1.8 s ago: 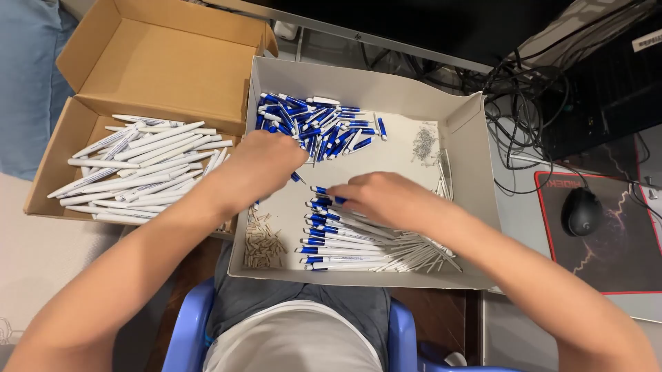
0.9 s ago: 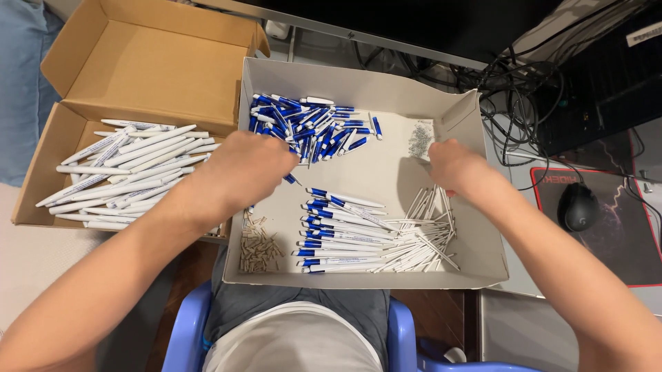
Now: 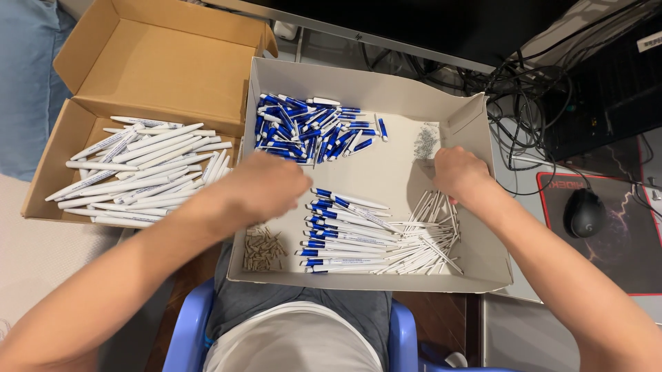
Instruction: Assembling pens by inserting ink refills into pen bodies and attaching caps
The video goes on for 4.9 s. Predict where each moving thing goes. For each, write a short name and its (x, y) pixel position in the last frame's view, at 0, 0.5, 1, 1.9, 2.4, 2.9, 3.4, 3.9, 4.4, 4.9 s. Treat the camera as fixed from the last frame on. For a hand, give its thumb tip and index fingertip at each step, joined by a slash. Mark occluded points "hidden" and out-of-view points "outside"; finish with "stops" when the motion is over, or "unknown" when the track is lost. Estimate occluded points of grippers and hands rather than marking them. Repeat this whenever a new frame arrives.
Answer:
white pen barrel: hidden hidden hidden (188, 127) (331, 110) (353, 159) (337, 136) (337, 138) (336, 141) (339, 148)
thin white ink refill: hidden hidden (446, 180) (445, 158) (426, 164) (406, 170) (426, 130) (422, 125) (418, 130) (405, 152)
tiny metal spring: hidden hidden hidden (433, 135) (415, 144) (380, 164) hidden hidden hidden hidden
left hand: (290, 198)/(286, 204) (195, 123)/(194, 129) (179, 163)/(190, 157) (190, 131)/(189, 121) (353, 132)/(354, 116) (362, 166)/(373, 163) (350, 136)/(365, 137) (351, 138)/(367, 138) (352, 140)/(367, 140) (354, 148)/(370, 150)
right hand: (448, 179)/(450, 177) (436, 169)/(449, 173) (452, 163)/(448, 165) (439, 138)/(436, 143) (418, 149)/(416, 151) (387, 170)/(377, 159) (435, 122)/(435, 111) (437, 119)/(443, 113) (430, 126)/(435, 122) (409, 158)/(413, 153)

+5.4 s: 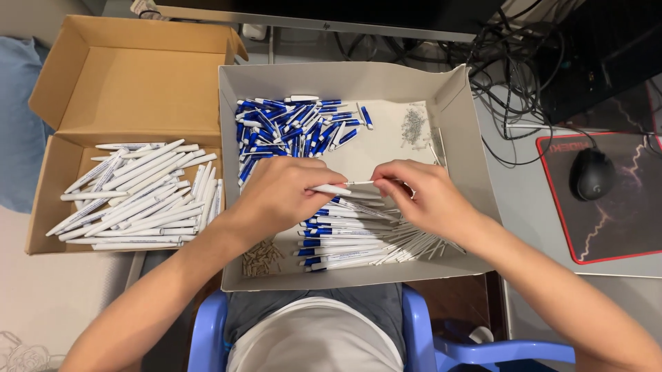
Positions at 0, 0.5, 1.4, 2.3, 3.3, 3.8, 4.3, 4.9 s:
white pen barrel: (323, 188) (325, 193) (326, 188) (337, 199) (321, 161) (308, 160) (314, 161) (314, 163)
thin white ink refill: (374, 183) (374, 186) (377, 190) (386, 197) (385, 168) (378, 184) (374, 183) (371, 188)
tiny metal spring: (349, 183) (351, 185) (353, 186) (361, 192) (364, 155) (367, 155) (364, 154) (361, 159)
left hand: (332, 183)/(342, 188) (338, 184)/(343, 192) (334, 188)/(348, 182) (346, 191)/(357, 196) (326, 164)/(337, 150) (330, 168)/(340, 154) (325, 161)/(340, 149) (334, 173)/(347, 157)
right hand: (380, 179)/(372, 184) (378, 180)/(371, 191) (370, 190)/(356, 188) (369, 193)/(368, 210) (384, 165)/(374, 164) (377, 180)/(370, 173) (377, 181)/(366, 173) (373, 185)/(366, 174)

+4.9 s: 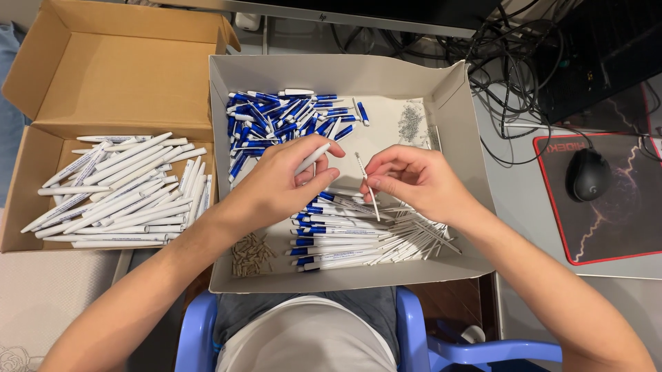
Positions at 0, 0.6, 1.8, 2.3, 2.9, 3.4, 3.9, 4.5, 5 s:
white pen barrel: (309, 160) (311, 162) (317, 173) (319, 175) (311, 128) (332, 156) (342, 171) (361, 175) (372, 189)
thin white ink refill: (368, 187) (368, 187) (374, 180) (388, 154) (365, 161) (368, 160) (361, 162) (372, 156) hidden
tiny metal spring: (358, 157) (351, 162) (356, 157) (419, 133) hidden hidden hidden hidden hidden
left hand: (331, 171)/(344, 155) (330, 173)/(342, 156) (327, 171)/(338, 163) (331, 178)/(341, 171) (290, 114)/(288, 102) (319, 158)/(320, 147) (326, 187)/(348, 165) (305, 176)/(304, 172) (240, 193)/(244, 201)
right hand: (371, 184)/(364, 172) (369, 187)/(362, 176) (374, 181)/(365, 171) (392, 150)/(394, 143) (376, 170)/(370, 163) (382, 160)/(377, 159) (381, 159)/(369, 129) (374, 157)/(358, 135) (373, 170)/(359, 144)

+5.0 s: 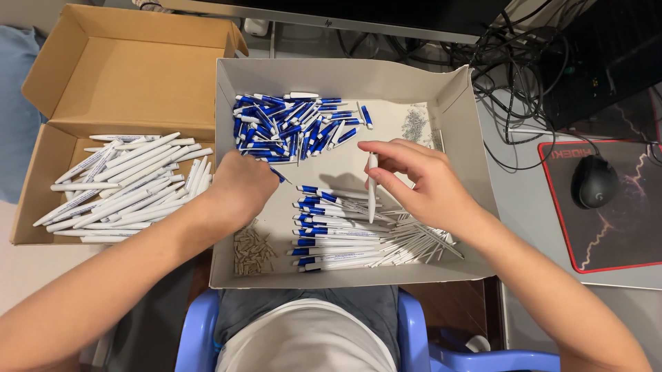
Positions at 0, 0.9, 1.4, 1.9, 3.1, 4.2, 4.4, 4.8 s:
blue pen cap with white clip: hidden hidden hidden (279, 180) (273, 181) (300, 182) (300, 182) (306, 186)
small beige plastic pen insert: hidden hidden hidden hidden (290, 188) (345, 186) stops
left hand: (245, 192)/(248, 200) (276, 201)/(265, 193) (271, 203)/(271, 198) (278, 189)/(277, 188) (281, 193)/(285, 192) (332, 184)/(343, 187) (331, 183)/(342, 187) (337, 185)/(345, 188)
right hand: (374, 170)/(360, 145) (368, 193)/(345, 179) (367, 196)/(342, 181) (367, 194)/(343, 178) (371, 188)/(350, 172) (366, 194)/(346, 184) stops

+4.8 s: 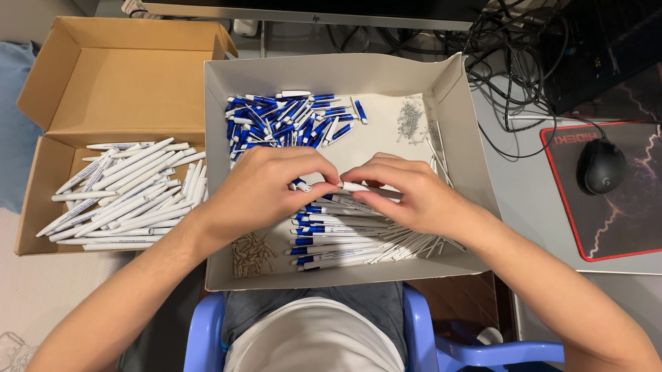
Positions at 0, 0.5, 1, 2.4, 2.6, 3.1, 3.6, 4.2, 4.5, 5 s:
white pen barrel: (372, 191) (373, 190) (379, 184) (384, 179) (384, 178) (382, 181) (377, 179) (369, 178) stops
blue pen cap with white clip: (298, 186) (304, 187) (308, 166) (336, 174) (333, 172) (330, 178) (325, 177) (315, 179) stops
small beige plastic pen insert: (339, 185) (345, 187) (353, 180) (352, 177) hidden hidden hidden hidden hidden hidden
left hand: (329, 183)/(337, 186) (337, 184)/(339, 186) (327, 183)/(338, 169) (332, 180)/(328, 171) (329, 178)/(324, 171) (331, 184)/(337, 169) (324, 180)/(338, 173) (319, 186)/(328, 179) stops
right hand: (356, 193)/(340, 180) (354, 193)/(340, 184) (362, 178)/(350, 177) (363, 175)/(354, 176) (362, 174)/(353, 175) (360, 180)/(349, 177) (362, 182)/(350, 171) (363, 181)/(354, 175) (360, 180)/(348, 178) (357, 179)/(345, 176)

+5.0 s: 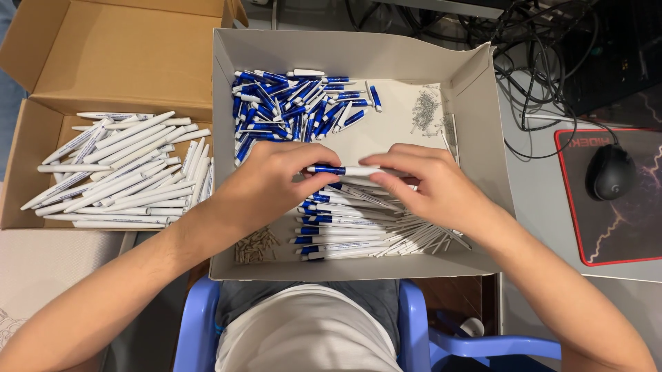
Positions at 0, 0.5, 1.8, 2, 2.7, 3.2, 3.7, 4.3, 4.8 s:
white pen barrel: (383, 172) (378, 172) (375, 171) (374, 173) (372, 171) (370, 172) (369, 176) (367, 176) (365, 183)
blue pen cap with white clip: (327, 169) (323, 169) (321, 170) (319, 170) (318, 170) (317, 170) (315, 172) (313, 172) (313, 180)
left hand: (332, 173)/(343, 165) (325, 173)/(338, 166) (322, 175)/(337, 166) (322, 175)/(337, 165) (322, 172)/(338, 163) (319, 175)/(335, 165) (319, 177)/(333, 167) (319, 176)/(333, 167) (322, 184)/(332, 178)
right hand: (375, 171)/(362, 167) (378, 167)/(369, 177) (376, 170)/(372, 171) (368, 182)/(367, 168) (376, 171)/(374, 171) (376, 168)/(375, 175) (374, 170)/(378, 189) (375, 170)/(376, 188) (374, 182)/(369, 181)

